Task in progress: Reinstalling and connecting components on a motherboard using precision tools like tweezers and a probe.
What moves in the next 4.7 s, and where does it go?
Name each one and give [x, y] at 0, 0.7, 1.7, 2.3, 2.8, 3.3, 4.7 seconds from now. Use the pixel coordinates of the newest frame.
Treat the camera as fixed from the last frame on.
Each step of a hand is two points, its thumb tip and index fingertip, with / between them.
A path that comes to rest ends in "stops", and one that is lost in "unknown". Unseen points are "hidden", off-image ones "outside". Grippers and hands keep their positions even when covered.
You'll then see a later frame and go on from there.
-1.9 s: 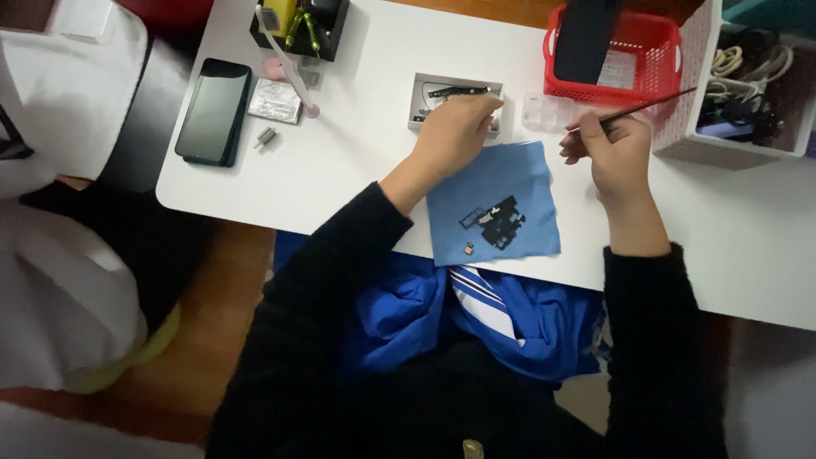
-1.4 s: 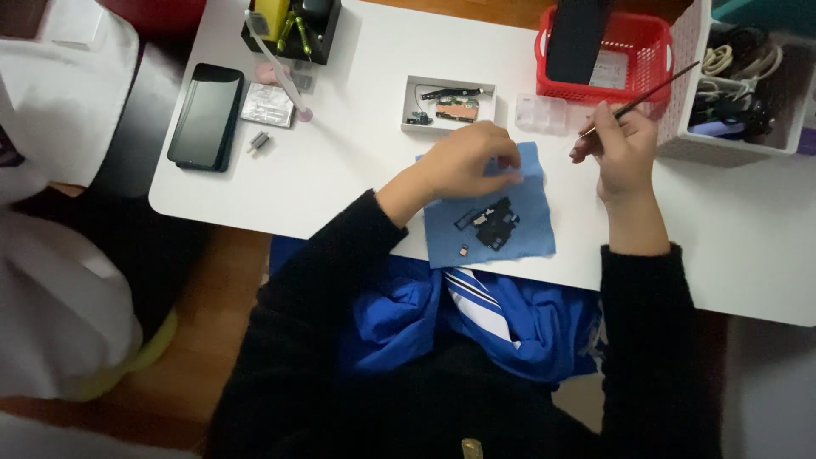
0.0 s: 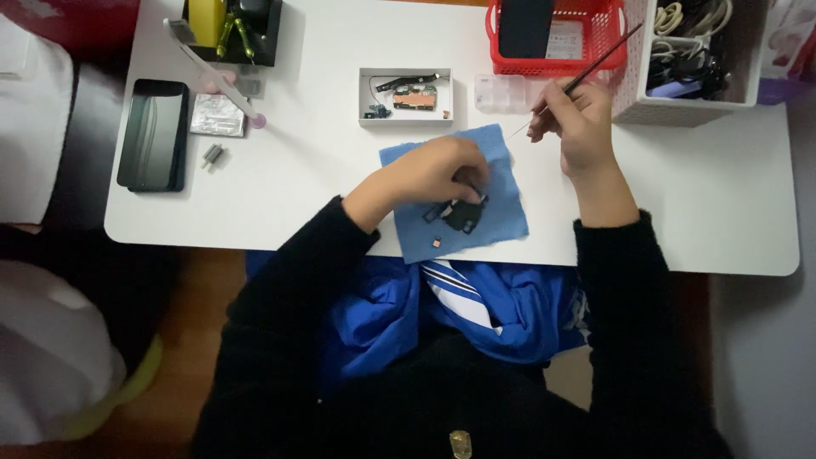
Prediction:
long dark tweezers: [580, 78] [577, 79] [567, 80] [556, 81] [558, 83] [545, 99] [543, 96]
black motherboard piece: [465, 214] [479, 193] [472, 135] stops
left hand: [474, 203]/[483, 187] [490, 172]/[498, 171] [459, 120]/[465, 113] [459, 120]/[465, 114] [458, 122]/[465, 115] [473, 132]/[468, 109] [468, 132]/[466, 115]
right hand: [546, 84]/[535, 110] [547, 82]/[536, 108] [535, 83]/[528, 101] [518, 91]/[516, 107] [520, 92]/[516, 107] [500, 104]/[515, 117] [530, 91]/[527, 106]

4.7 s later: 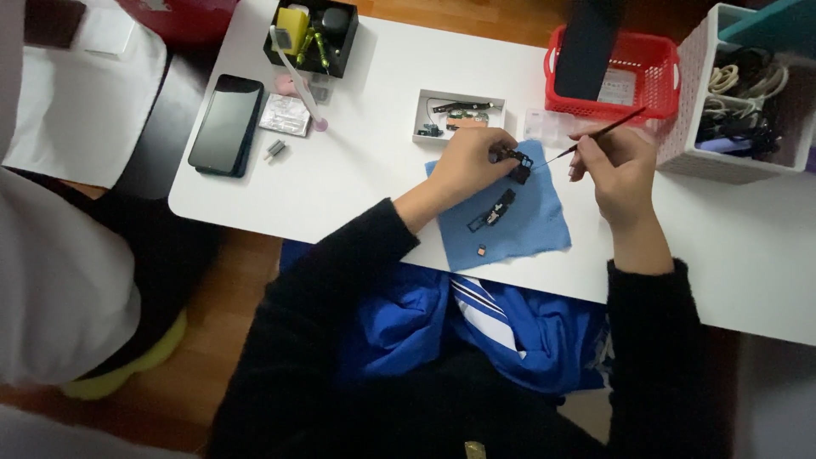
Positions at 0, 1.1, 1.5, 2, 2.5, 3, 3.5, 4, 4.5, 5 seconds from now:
long dark tweezers: [593, 136] [594, 134] [597, 140] [594, 133] [598, 142] [591, 142] [601, 138] [598, 142] [632, 139] [621, 138]
right hand: [580, 131]/[575, 144] [578, 131]/[586, 139] [580, 128]/[590, 143] [571, 138]/[579, 138] [566, 134]/[581, 144] [558, 135]/[562, 150] [566, 130]/[569, 144] [566, 135]/[568, 147] [595, 125]/[592, 143] [612, 119]/[602, 115]

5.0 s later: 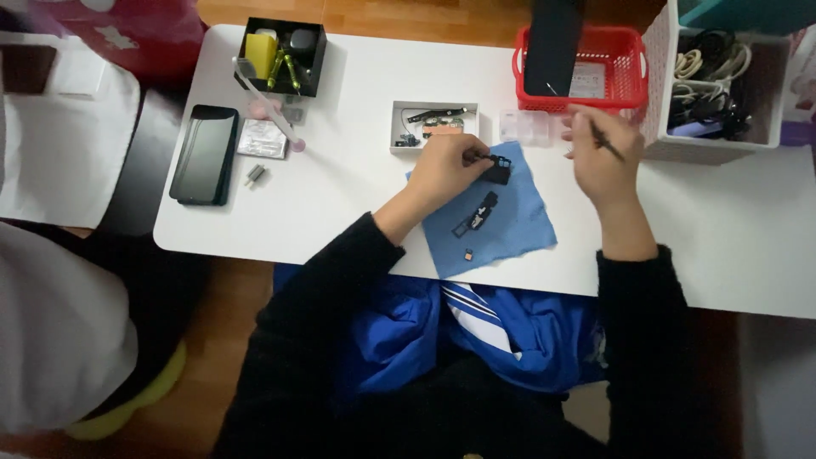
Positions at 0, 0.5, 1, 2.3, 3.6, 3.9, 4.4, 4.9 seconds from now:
long dark tweezers: [594, 130] [582, 136] [584, 114] [575, 140] stops
left hand: [488, 162]/[487, 157] [491, 162]/[489, 156] [486, 157]/[487, 149] [491, 177]/[492, 151] stops
right hand: [583, 113]/[573, 110] [572, 116]/[563, 111] [600, 117]/[580, 105] [554, 126]/[535, 147] [562, 119]/[543, 138] [559, 123]/[542, 141] stops

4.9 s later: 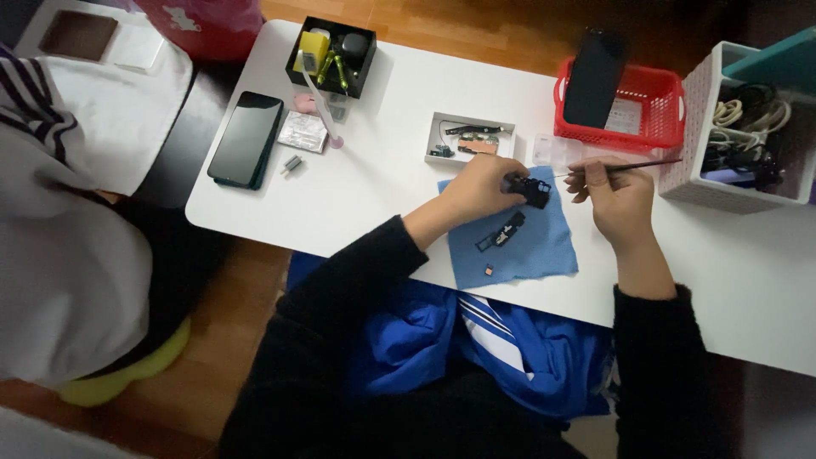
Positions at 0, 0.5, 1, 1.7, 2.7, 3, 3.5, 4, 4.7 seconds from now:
right hand: [592, 155]/[574, 166] [590, 156]/[573, 168] [585, 159]/[570, 169] [581, 161]/[566, 169] [579, 164]/[567, 174] stops

